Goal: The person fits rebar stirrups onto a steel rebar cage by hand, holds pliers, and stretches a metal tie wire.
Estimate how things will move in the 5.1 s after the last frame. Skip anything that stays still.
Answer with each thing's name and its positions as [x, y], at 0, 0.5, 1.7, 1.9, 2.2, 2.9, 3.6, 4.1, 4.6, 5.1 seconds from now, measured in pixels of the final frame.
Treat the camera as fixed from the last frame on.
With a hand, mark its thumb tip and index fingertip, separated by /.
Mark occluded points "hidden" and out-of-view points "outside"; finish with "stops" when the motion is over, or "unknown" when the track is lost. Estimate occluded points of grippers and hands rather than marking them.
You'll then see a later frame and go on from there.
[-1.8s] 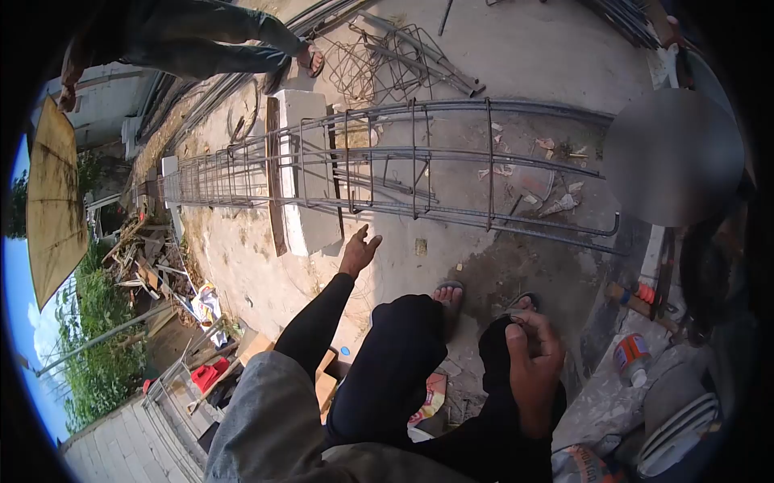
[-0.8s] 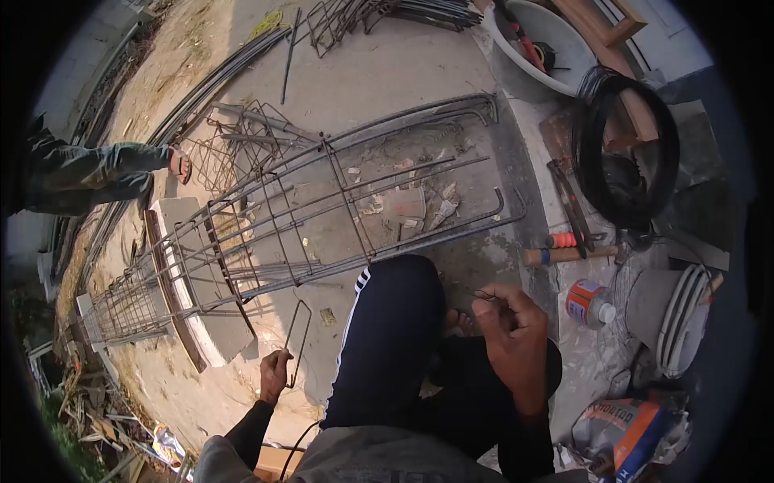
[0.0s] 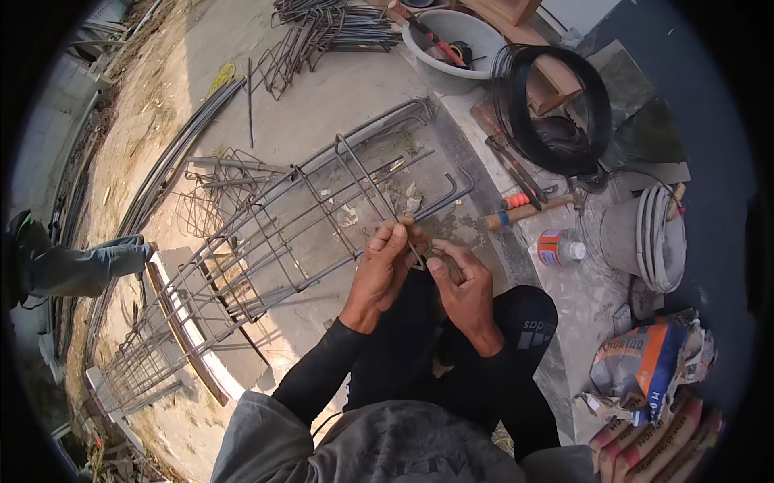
rectangular rebar stirrup: [376, 199] [470, 201] [488, 148] [496, 149] [474, 167] [466, 202] [456, 136] [450, 143] [455, 143] [459, 133]
left hand: [399, 224]/[414, 221] [355, 232]/[364, 221] [311, 261]/[298, 242] [283, 262]/[251, 223] [459, 205]/[419, 150] [458, 136]/[454, 131] [390, 108]/[362, 107] [393, 127]/[376, 120] [395, 127]/[376, 121] [424, 140]/[400, 131]
right hand: [436, 258]/[439, 243] [520, 261]/[507, 261] [513, 162]/[505, 166] [520, 161]/[512, 163] [545, 154]/[533, 150] [474, 225]/[462, 226] [480, 150]/[474, 156] [475, 150]/[469, 160] [479, 151]/[470, 160] [481, 140]/[470, 151]

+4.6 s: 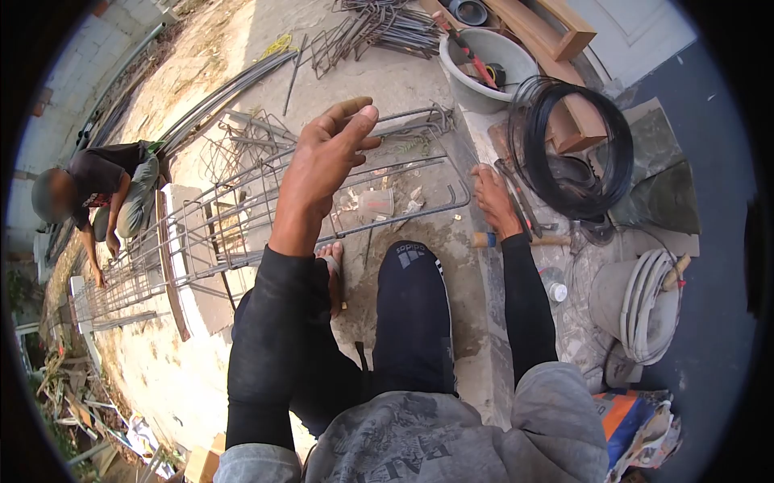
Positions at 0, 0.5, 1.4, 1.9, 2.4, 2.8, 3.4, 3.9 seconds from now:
left hand: [373, 107]/[370, 105] [399, 125]/[391, 119] [430, 97]/[421, 95] [450, 109]/[437, 110] [447, 96]/[441, 113] [447, 102]/[433, 114] [436, 103]/[429, 89] [433, 151]/[421, 161]
right hand: [481, 166]/[471, 174] [483, 154]/[471, 163] [483, 165]/[469, 173] [483, 170]/[470, 175] [479, 176]/[468, 179] [472, 184]/[463, 188] [471, 190]/[472, 195] [473, 191]/[478, 196]

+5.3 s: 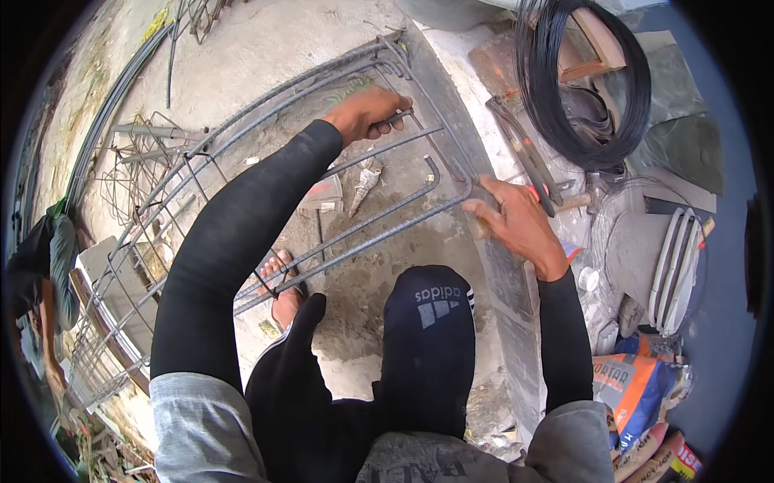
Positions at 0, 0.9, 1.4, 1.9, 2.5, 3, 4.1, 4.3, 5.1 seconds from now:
long steel rebar cage: [175, 229] [175, 229] [175, 229] [175, 229] [175, 232] [170, 234] [202, 235] [203, 238] [214, 227]
left hand: [409, 100]/[406, 116] [404, 100]/[401, 116] [405, 100]/[393, 113] [405, 99]/[400, 108] [405, 100]/[405, 113] [402, 100]/[405, 110] [403, 37]/[384, 54] [402, 40]/[385, 56] [447, 199]/[477, 111]
right hand: [467, 199]/[480, 178] [445, 194]/[466, 192] [430, 207]/[462, 192] [476, 170]/[454, 182] [460, 167]/[426, 175] [457, 172]/[432, 174] stops

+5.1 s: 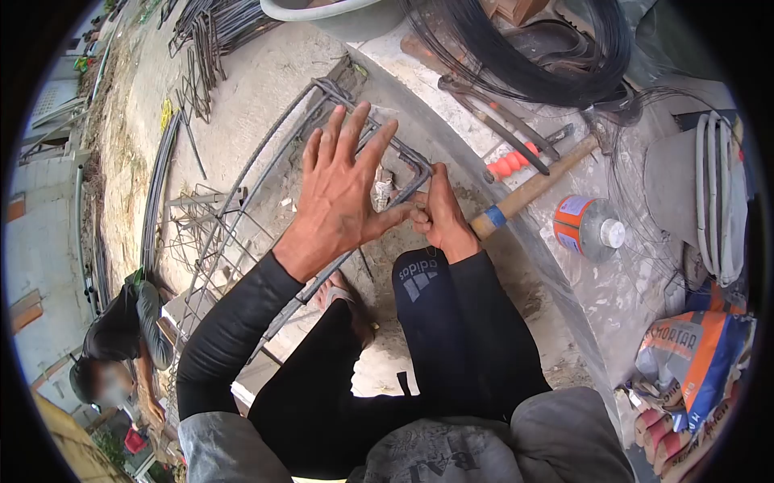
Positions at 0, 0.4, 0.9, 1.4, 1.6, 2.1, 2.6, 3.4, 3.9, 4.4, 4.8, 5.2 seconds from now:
rectangular rebar stirrup: [377, 126] [374, 123] [372, 127] [370, 131] [368, 128] [371, 126] [375, 131] [367, 126] stops
long steel rebar cage: [242, 266] [238, 267] [232, 260] [262, 278] [263, 277] [256, 276] [255, 282] [266, 256] stops
left hand: [401, 197]/[386, 113] [410, 182]/[410, 139] [408, 200]/[411, 135] [369, 155]/[343, 91] [310, 65]/[298, 72] [325, 71]/[329, 86] [317, 75]/[327, 89] [317, 73]/[330, 90] [320, 75]/[328, 92] [314, 74]/[328, 92] [308, 77]/[327, 100] [315, 80]/[331, 91]
right hand: [438, 164]/[412, 173] [431, 159]/[413, 183] [426, 173]/[403, 184] [427, 171]/[401, 170] [427, 174]/[405, 173] [434, 176]/[404, 177] [437, 178]/[408, 178] [423, 158]/[428, 158] [420, 163]/[412, 162] [419, 162]/[415, 159] [414, 163]/[412, 163] [419, 165]/[419, 163]

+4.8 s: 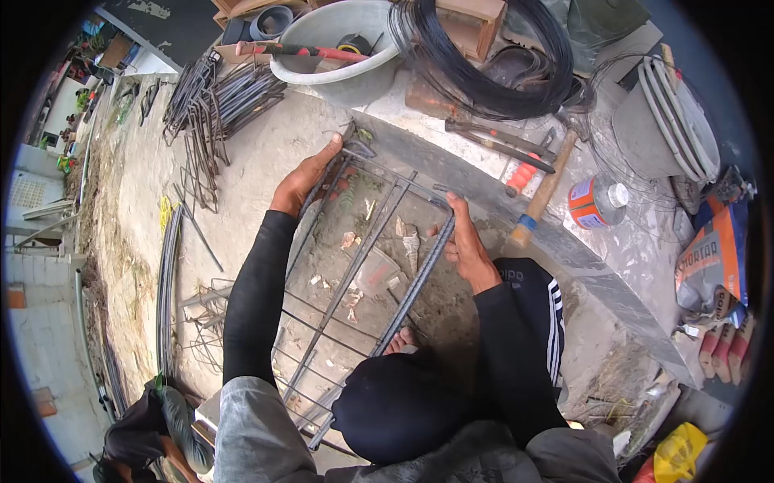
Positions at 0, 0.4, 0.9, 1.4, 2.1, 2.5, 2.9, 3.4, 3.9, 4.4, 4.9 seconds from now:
long steel rebar cage: [317, 338] [318, 337] [317, 333] [316, 334] [314, 332] [298, 326] [295, 323] [303, 325] stops
left hand: [338, 137]/[352, 161] [343, 140]/[351, 154] [342, 140]/[348, 157] [345, 143]/[352, 169] [339, 141]/[344, 159] [335, 171]/[340, 143] [337, 171]/[341, 145] [325, 154]/[338, 146] [343, 177]/[343, 153] [354, 168]/[345, 161] [346, 162]/[343, 162]
right hand: [453, 195]/[440, 204] [456, 196]/[446, 203] [459, 197]/[443, 216] [459, 196]/[442, 215] [457, 211]/[466, 205] [420, 212]/[439, 195] [421, 206]/[441, 198] [446, 195]/[465, 191] [446, 187]/[435, 211] [435, 185]/[435, 209] [438, 189]/[433, 210]

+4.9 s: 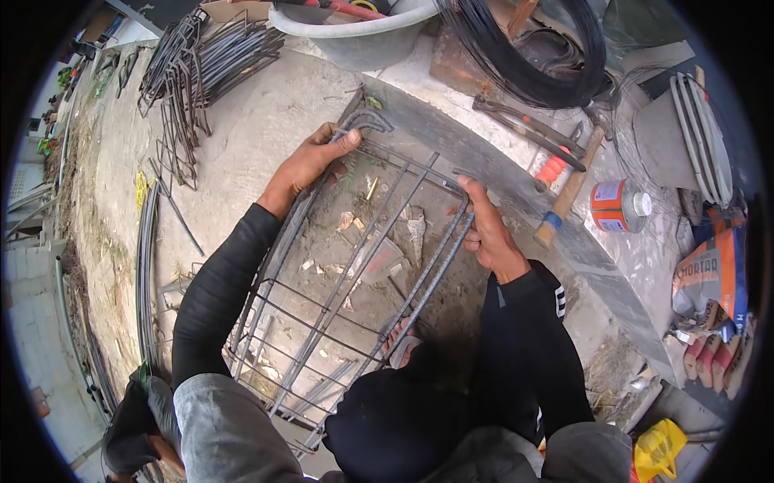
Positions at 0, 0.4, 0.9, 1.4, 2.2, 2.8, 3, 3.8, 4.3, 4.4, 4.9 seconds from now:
long steel rebar cage: [312, 336] [317, 339] [314, 338] [321, 345] [324, 351] [320, 345] [316, 341] [325, 350] stops
left hand: [361, 136]/[349, 134] [358, 160]/[339, 134] [358, 154]/[348, 135] [389, 257]/[350, 203] [317, 160]/[286, 147] [348, 189]/[331, 188] [342, 184]/[327, 191] [332, 110]/[333, 140] [343, 119]/[340, 138] [340, 121]/[340, 140] [326, 129]/[335, 143]
right hand: [468, 177]/[452, 197] [480, 181]/[452, 201] [481, 181]/[453, 202] [490, 176]/[458, 191] [459, 205]/[439, 210] [433, 210]/[432, 221] [434, 210]/[432, 222] [434, 198]/[486, 185] [448, 206]/[467, 199] [450, 206]/[465, 203] [447, 200]/[461, 201]

